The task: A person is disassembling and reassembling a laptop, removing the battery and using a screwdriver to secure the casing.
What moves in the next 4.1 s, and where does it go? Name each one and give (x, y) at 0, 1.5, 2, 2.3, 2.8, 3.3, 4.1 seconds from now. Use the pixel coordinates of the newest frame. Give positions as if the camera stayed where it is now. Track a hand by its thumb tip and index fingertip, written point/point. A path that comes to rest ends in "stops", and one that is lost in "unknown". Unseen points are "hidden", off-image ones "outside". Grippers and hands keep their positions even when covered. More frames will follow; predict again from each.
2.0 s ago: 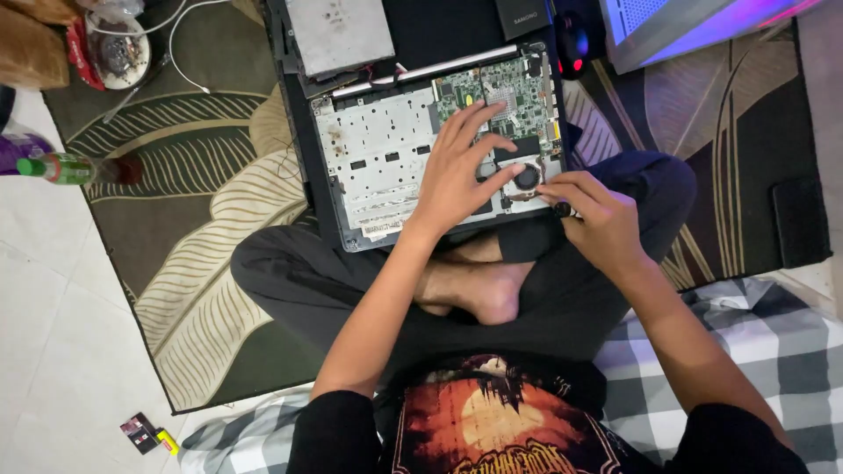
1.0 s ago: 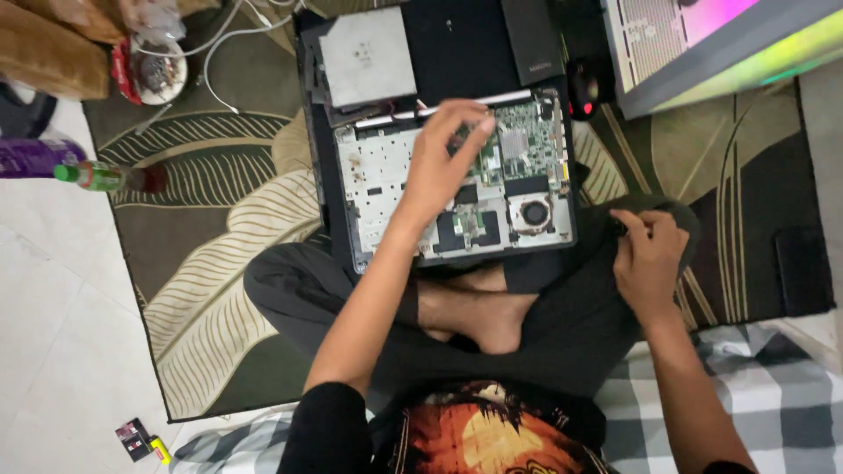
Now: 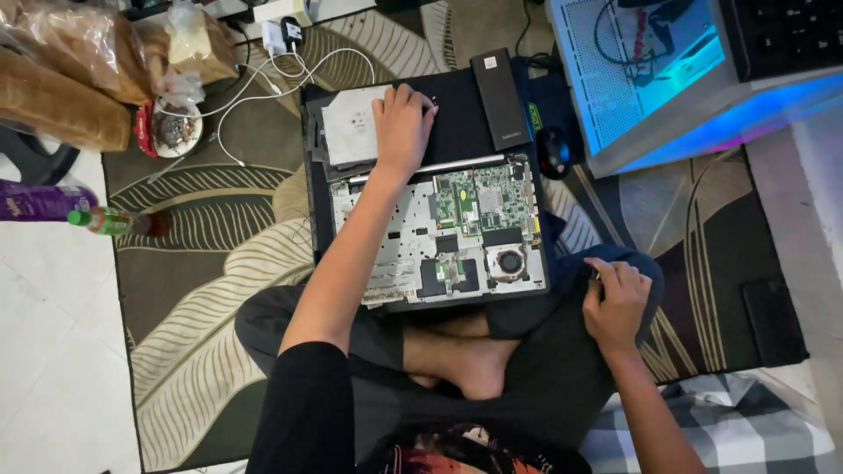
black and white screwdriver: (595, 275) (572, 330) (563, 319) (557, 321) (606, 296) (568, 275) (556, 280)
left hand: (431, 111)/(428, 109) (484, 292)/(503, 289) (487, 293)/(499, 291) (492, 295)/(504, 287) (505, 285)/(518, 259) (510, 268)/(507, 239) (511, 269)/(505, 243)
right hand: (596, 281)/(589, 259) (544, 310)/(640, 352) (527, 299)/(624, 338) (512, 333)/(616, 339) (574, 286)/(664, 294) (555, 279)/(595, 263) (540, 283)/(573, 268)

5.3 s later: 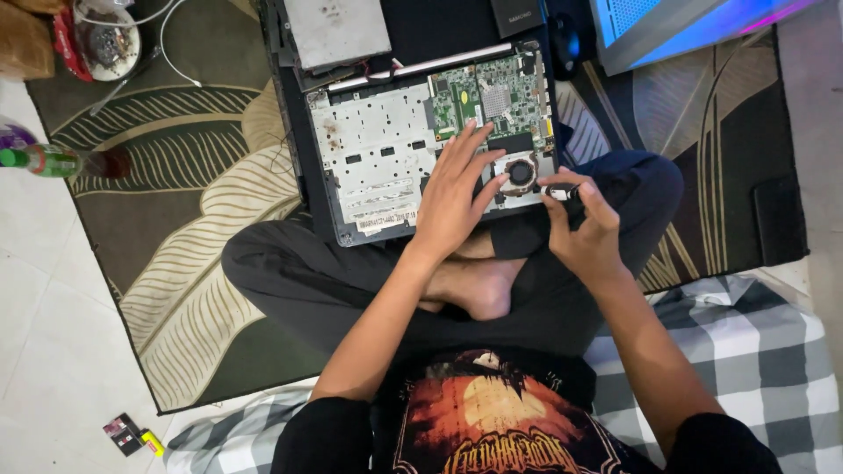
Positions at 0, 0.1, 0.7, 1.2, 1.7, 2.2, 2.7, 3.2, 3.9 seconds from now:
black and white screwdriver: (558, 192) (559, 193) (660, 176) (651, 185) (645, 181) (645, 176) (672, 205) (595, 243) (591, 235)
left hand: (507, 175)/(503, 150) (508, 175)/(504, 150) (501, 154)/(497, 134) outside outside outside (490, 164)/(483, 123) (490, 211)/(489, 165) (497, 216)/(493, 173)
right hand: (545, 195)/(583, 178) (546, 196)/(582, 182) (626, 181)/(713, 164) (623, 189)/(690, 175) (618, 187)/(685, 170) (619, 182)/(685, 165) (625, 192)/(758, 204) (541, 231)/(661, 260) (540, 223)/(663, 251)

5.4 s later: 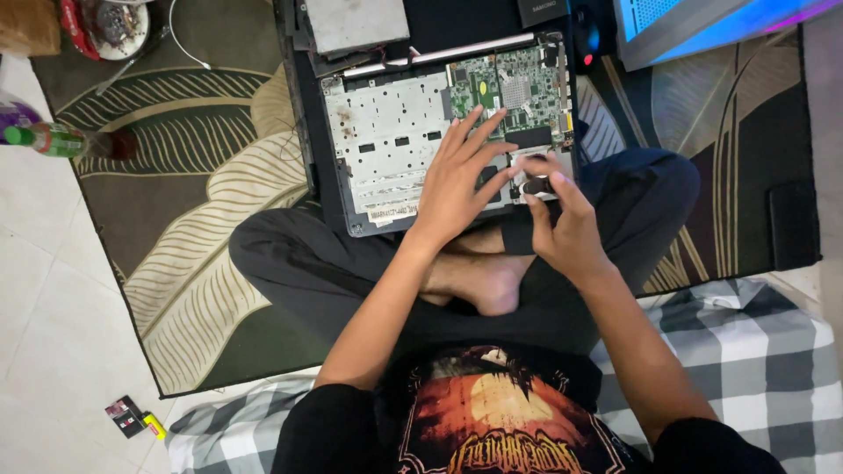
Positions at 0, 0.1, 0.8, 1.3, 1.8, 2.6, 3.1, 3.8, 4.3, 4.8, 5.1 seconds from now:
black and white screwdriver: (536, 187) (539, 190) (546, 190) (532, 192) (541, 190) (538, 195) (542, 196) (627, 201) (618, 198) stops
silver square optical drive: (357, 16) (357, 16) (357, 16) (357, 16) (357, 16) (357, 16) (357, 16) (357, 16) outside stops
left hand: (516, 169)/(516, 148) (516, 169)/(516, 148) (518, 169)/(517, 148) (519, 169)/(517, 146) (519, 172)/(517, 148) (518, 171)/(515, 149) (517, 171)/(517, 148) (358, 52)/(355, 45) (331, 6)/outside (342, 1)/(295, 0) outside
right hand: (521, 190)/(549, 164) (521, 196)/(561, 173) (519, 198)/(576, 174) (515, 200)/(535, 188) (515, 198)/(565, 173) (518, 197)/(556, 176) (521, 198)/(563, 181) (612, 195)/(652, 172) (602, 195)/(637, 174) stops

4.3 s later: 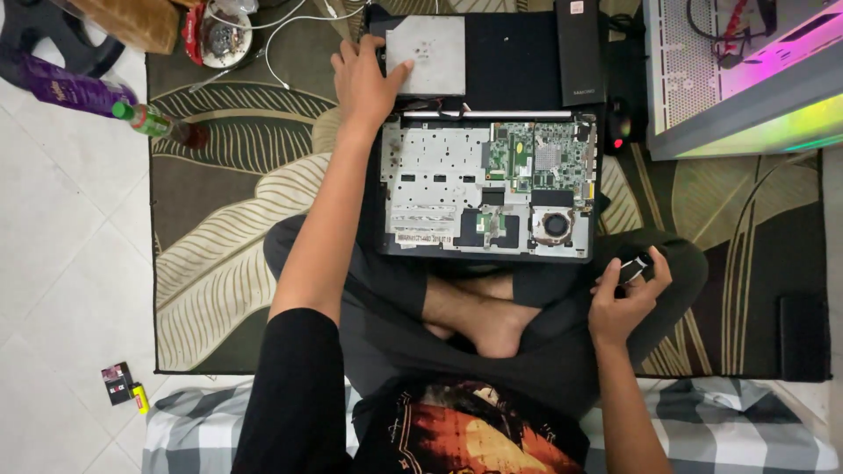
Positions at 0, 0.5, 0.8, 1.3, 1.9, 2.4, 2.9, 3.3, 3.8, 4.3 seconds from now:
black and white screwdriver: (631, 270) (629, 269) (628, 268) (624, 268) (627, 277) (624, 279) (626, 271) (622, 273) (627, 269) (681, 271)
silver square optical drive: (425, 55) (425, 55) (428, 58) (279, 80) (308, 163) (311, 159) (301, 156) stops
black speaker bar with wire: (372, 71) (372, 71) (372, 71) (372, 71) (372, 71) (372, 71) (372, 71) (370, 71) (350, 30) (370, 127)
left hand: (406, 64)/(377, 42) (416, 62)/(379, 55) (405, 50)/(372, 38) (255, 100)/(234, 88) (287, 158)/(276, 149) (314, 147)/(293, 134) (395, 78)/(358, 75) (376, 84)/(359, 82) (363, 45)/(351, 31) (393, 139)/(383, 132)
right hand: (617, 265)/(652, 250) (615, 263)/(649, 248) (614, 263)/(648, 247) (610, 262)/(641, 247) (613, 271)/(647, 258) (612, 271)/(645, 256) (611, 267)/(644, 252) (608, 269)/(643, 252) (613, 265)/(648, 249) (652, 263)/(715, 253)

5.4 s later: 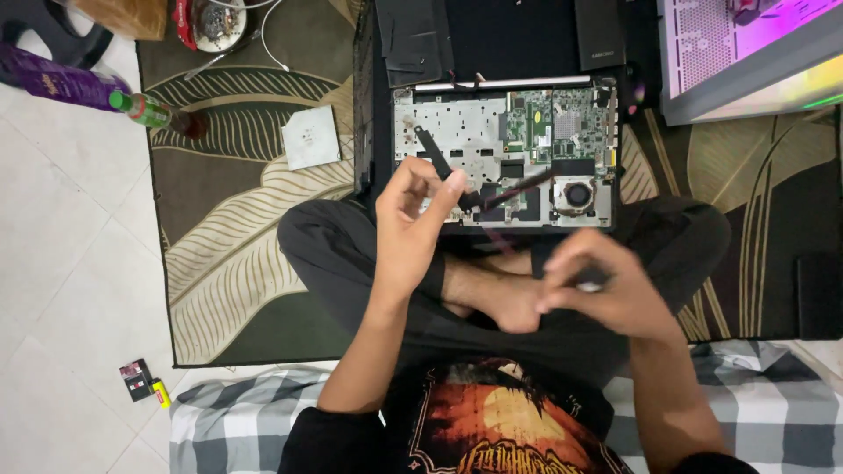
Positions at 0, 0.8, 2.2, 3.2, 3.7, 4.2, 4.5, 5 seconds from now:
black and white screwdriver: (591, 276) (732, 219) (460, 236) (474, 252) (615, 275) (657, 245) (667, 224) (629, 215)
black speaker bar with wire: (443, 166) (433, 179) (388, 191) (390, 191) (393, 192) (388, 189) (389, 187) (396, 194)
left hand: (464, 177)/(447, 195) (440, 201)/(444, 188) (390, 197)/(381, 185) (399, 202)/(383, 188) (401, 203)/(387, 184) (398, 201)/(390, 182) (402, 186)/(392, 170) (595, 233)/(584, 203)
right hand: (544, 301)/(552, 268) (696, 178)/(727, 185) (459, 241)/(450, 224) (480, 259)/(467, 228) (614, 283)/(605, 263) (635, 231)/(642, 214) (639, 203)/(633, 205) (598, 208)/(627, 200)

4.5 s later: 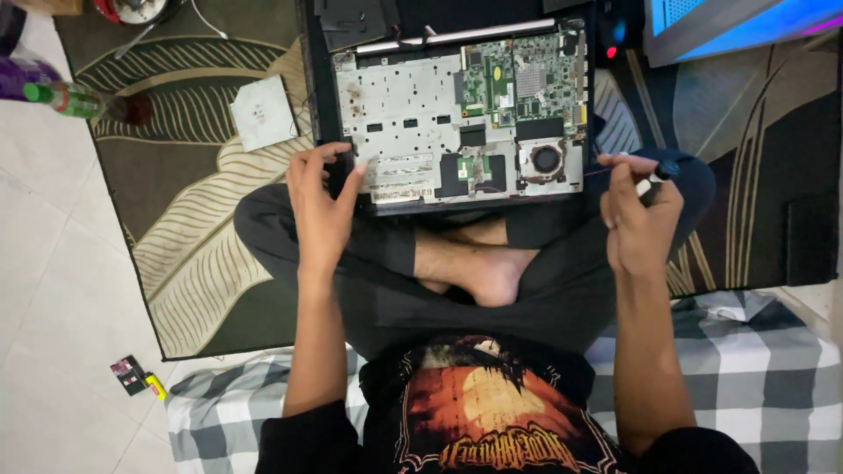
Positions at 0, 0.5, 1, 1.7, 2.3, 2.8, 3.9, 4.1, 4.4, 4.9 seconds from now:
black and white screwdriver: (655, 183) (615, 173) (612, 179) (610, 168) (595, 172) (588, 170) (580, 162) (582, 160) (630, 185) (648, 200)
left hand: (360, 162)/(348, 144) (574, 199)/(562, 165) (568, 195)/(553, 184) (552, 166)/(543, 172) (550, 164)/(543, 173) (553, 162)/(543, 174) (554, 164)/(545, 173) (558, 174)/(546, 173) (514, 156)/(526, 144) (332, 0)/(300, 9)
right hand: (624, 161)/(617, 163) (581, 167)/(613, 157) (576, 171)/(612, 155) (586, 155)/(587, 153) (574, 156)/(577, 156) (570, 155)/(576, 157) (578, 160)/(571, 143) (579, 161)/(572, 145) (605, 171)/(611, 158) (628, 188)/(622, 176)

